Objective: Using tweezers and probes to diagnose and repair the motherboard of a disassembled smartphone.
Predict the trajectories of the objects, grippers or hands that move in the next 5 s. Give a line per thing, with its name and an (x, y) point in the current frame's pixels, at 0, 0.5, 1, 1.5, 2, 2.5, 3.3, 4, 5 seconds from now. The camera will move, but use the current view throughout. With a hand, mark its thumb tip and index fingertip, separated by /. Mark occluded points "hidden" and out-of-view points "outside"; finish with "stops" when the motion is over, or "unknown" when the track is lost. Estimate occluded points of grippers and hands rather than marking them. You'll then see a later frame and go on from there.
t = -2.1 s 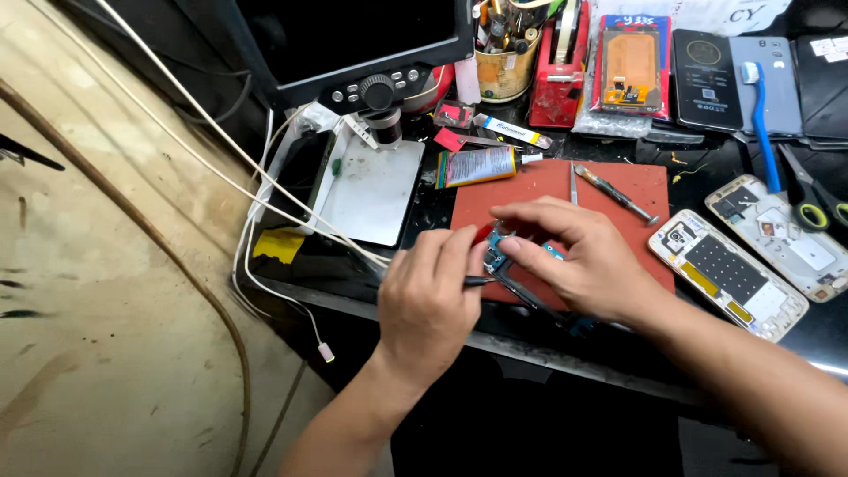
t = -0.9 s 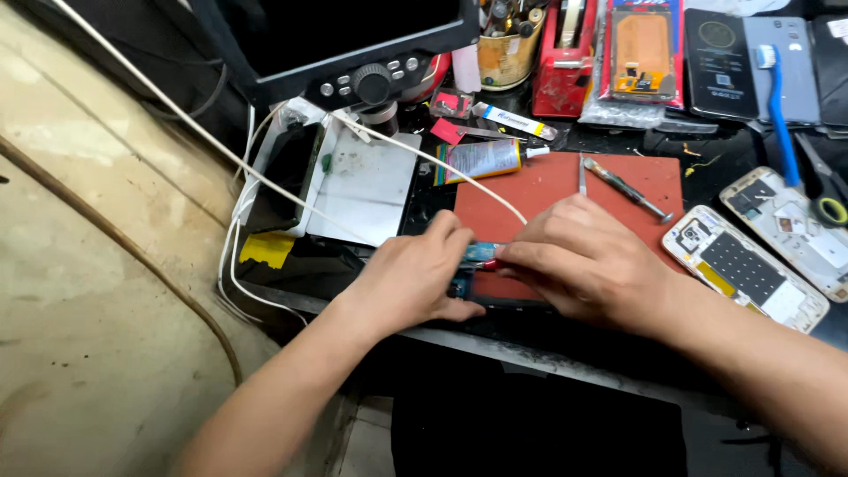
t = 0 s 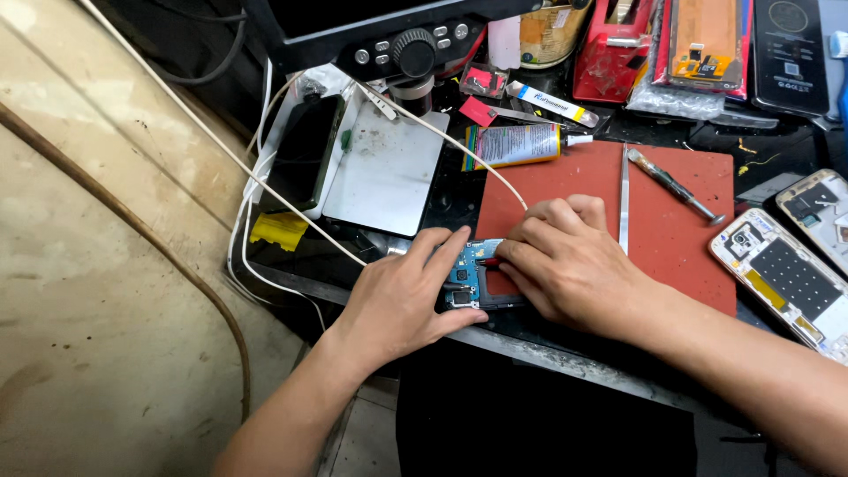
phone frame with blue motherboard: (496, 273) (492, 271) (494, 270) (483, 269) (574, 257) (514, 267) (523, 264) (484, 285) (487, 286)
red alligator clip lead: (493, 262) (487, 263) (488, 262) (485, 258) (490, 252) (495, 246) (495, 246) (462, 269) (470, 265)
black alligator clip lead: (453, 286) (448, 288) (449, 289) (449, 286) (486, 249) (520, 215) (650, 270) (475, 290) (479, 290)
left hand: (475, 320)/(467, 229) (475, 318)/(464, 223) (473, 315)/(464, 223) (473, 315)/(464, 220) (473, 305)/(474, 219) (497, 320)/(481, 232) (455, 264)/(445, 256) (420, 296)/(416, 280) (421, 294)/(420, 277)
right hand: (502, 260)/(502, 252) (498, 257)/(495, 254) (499, 255)/(496, 253) (491, 269)/(489, 253) (460, 286)/(463, 271) (522, 230)/(521, 207) (645, 286)/(658, 288) (496, 300)/(486, 284) (485, 310)/(491, 278)

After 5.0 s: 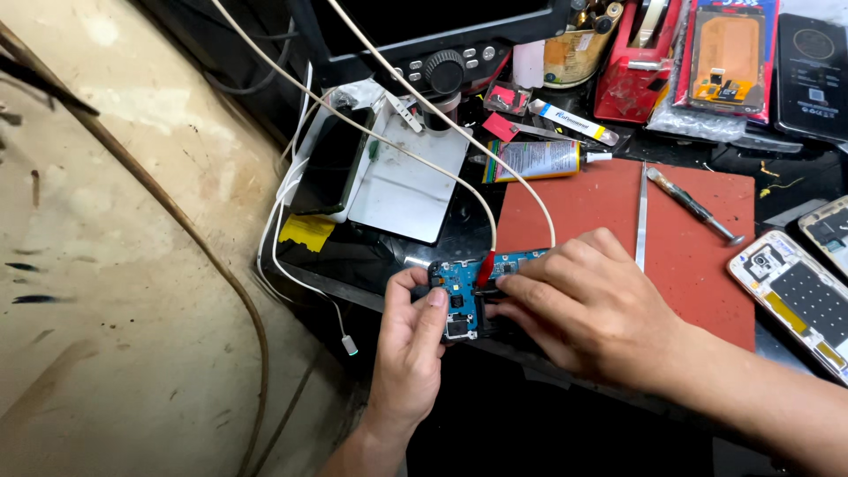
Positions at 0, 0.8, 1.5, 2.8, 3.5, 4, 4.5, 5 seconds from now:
phone frame with blue motherboard: (501, 291) (491, 289) (495, 270) (502, 283) (510, 280) (514, 282) (515, 272) (522, 270)
red alligator clip lead: (485, 269) (504, 263) (503, 268) (498, 283) (524, 276) (527, 277) (527, 265) (527, 267)
black alligator clip lead: (493, 293) (488, 286) (485, 274) (505, 290) (500, 282) (502, 289) (502, 278) (501, 278)
left hand: (438, 295)/(437, 280) (430, 289)/(434, 276) (478, 278)/(441, 243) (503, 297)/(471, 247) (491, 292)/(469, 248) (478, 297)/(470, 250) (473, 284)/(473, 234) (472, 284)/(469, 236)
right hand: (498, 312)/(505, 282) (512, 296)/(509, 275) (517, 307)/(508, 292) (529, 296)/(513, 272) (545, 307)/(512, 285) (534, 302)/(516, 282) (523, 286)/(517, 271) (529, 292)/(513, 272)

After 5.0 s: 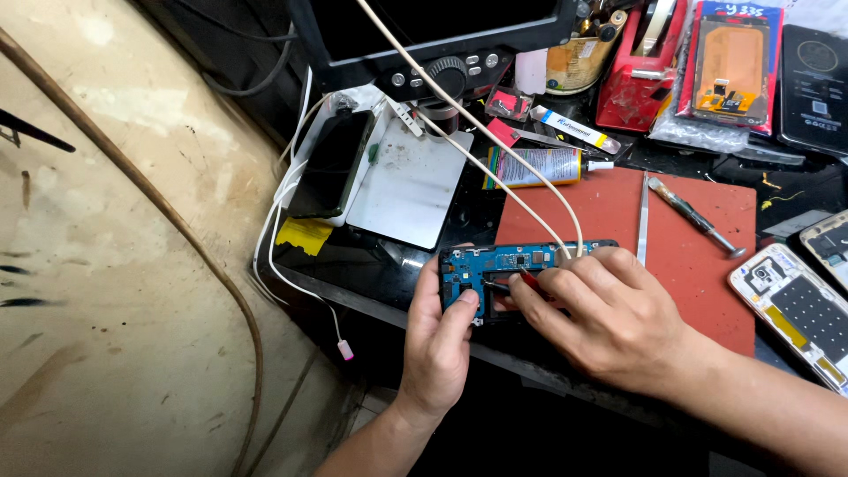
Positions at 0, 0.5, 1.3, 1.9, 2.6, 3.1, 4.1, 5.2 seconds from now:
black alligator clip lead: (501, 288) (500, 289) (502, 290) (501, 290) (510, 296) (525, 300) stops
left hand: (471, 293)/(469, 243) (472, 295)/(475, 246) (472, 292)/(475, 244) (482, 295)/(474, 246) (497, 295)/(477, 250) (508, 301)/(487, 252) (517, 307)/(500, 259) (512, 304)/(496, 258)
right hand: (529, 303)/(513, 282) (524, 304)/(512, 283) (524, 305)/(515, 283) (531, 307)/(515, 283) (524, 311)/(512, 284) (539, 291)/(527, 271) (540, 302)/(526, 283) (529, 310)/(512, 270)

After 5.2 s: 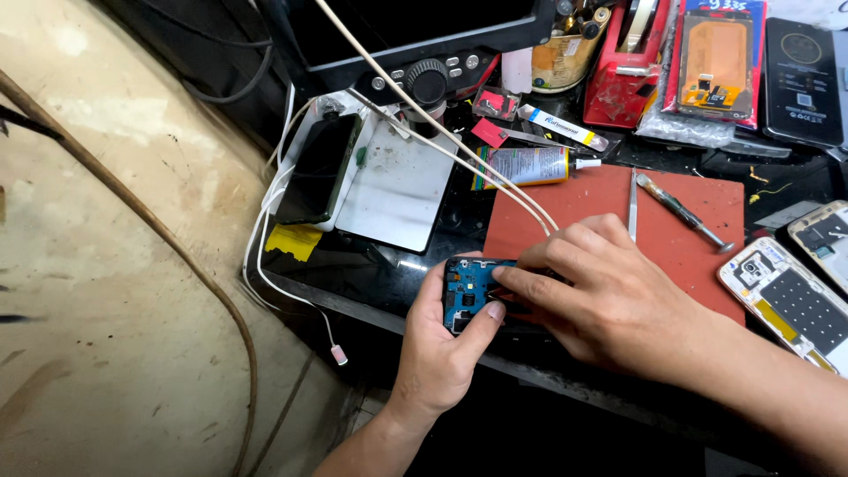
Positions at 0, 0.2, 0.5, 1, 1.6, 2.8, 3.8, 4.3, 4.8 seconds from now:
phone frame with blue motherboard: (501, 291) (501, 292) (523, 296) (516, 282) (519, 272) (497, 278) stops
red alligator clip lead: (504, 291) (504, 290) (506, 282) (497, 271) (503, 262) (479, 266) (484, 267) stops
black alligator clip lead: (514, 306) (513, 306) (508, 301) (500, 288) (506, 279) (477, 284) stops
metal tweezers: (632, 207) (632, 207) (632, 207) (631, 231) (532, 260) (460, 296) (470, 297) stops
left hand: (498, 305)/(482, 259) (495, 304)/(479, 259) (491, 298)/(471, 253) (484, 285)/(469, 245) (488, 279)/(474, 236) (419, 278)/(447, 234) (425, 279)/(455, 234) stops
right hand: (514, 311)/(497, 271) (516, 304)/(499, 269) (588, 251)/(576, 222) (612, 224)/(638, 202) (568, 295)/(552, 259) (519, 318)/(486, 298) stops

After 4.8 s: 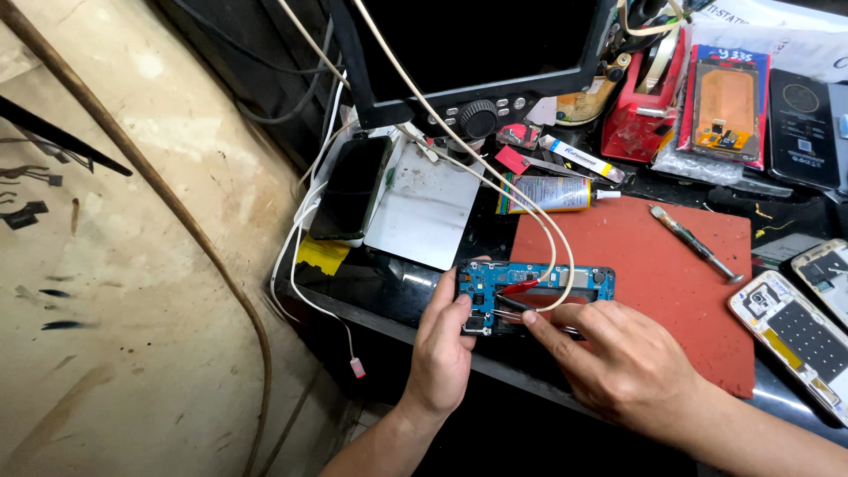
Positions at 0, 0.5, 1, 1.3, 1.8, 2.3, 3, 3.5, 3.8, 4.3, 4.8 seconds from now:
phone frame with blue motherboard: (535, 299) (535, 299) (536, 299) (536, 299) (537, 299) (536, 299) (537, 299) (535, 298) (537, 296) (526, 303) (514, 316)
red alligator clip lead: (519, 286) (521, 286) (521, 287) (522, 287) (521, 287) (521, 287) (521, 287) (521, 286) (522, 285) (510, 292) (497, 304)
black alligator clip lead: (514, 303) (514, 304) (515, 303) (515, 303) (514, 304) (514, 304) (515, 304) (514, 304) (516, 301) (504, 310) (493, 324)
metal tweezers: (517, 315) (517, 315) (517, 316) (518, 316) (517, 316) (517, 316) (518, 316) (517, 316) (518, 313) (508, 322) (494, 337)
left hand: (464, 296)/(485, 255) (465, 294)/(489, 253) (465, 296)/(491, 255) (465, 296)/(491, 255) (466, 296)/(490, 255) (465, 296)/(484, 254) (467, 296)/(489, 253) (464, 296)/(483, 254) (463, 293)/(482, 252) (451, 302)/(478, 261) (437, 317)/(460, 269)
right hand: (555, 343)/(529, 316) (558, 340)/(528, 316) (556, 340)/(527, 316) (560, 340)/(529, 316) (558, 340)/(528, 317) (557, 338)/(528, 317) (555, 339)/(529, 316) (558, 338)/(528, 315) (561, 341)/(529, 313) (553, 361)/(520, 324) (544, 366)/(508, 338)

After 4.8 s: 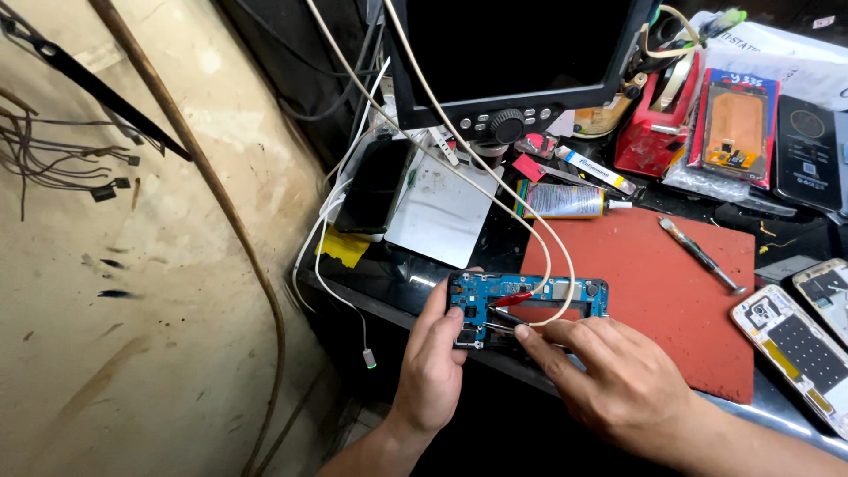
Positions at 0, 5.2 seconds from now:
phone frame with blue motherboard: (527, 311) (330, 210)
left hand: (456, 308)/(478, 267) (270, 208)/(298, 186)
right hand: (555, 358)/(522, 329) (345, 115)/(350, 111)

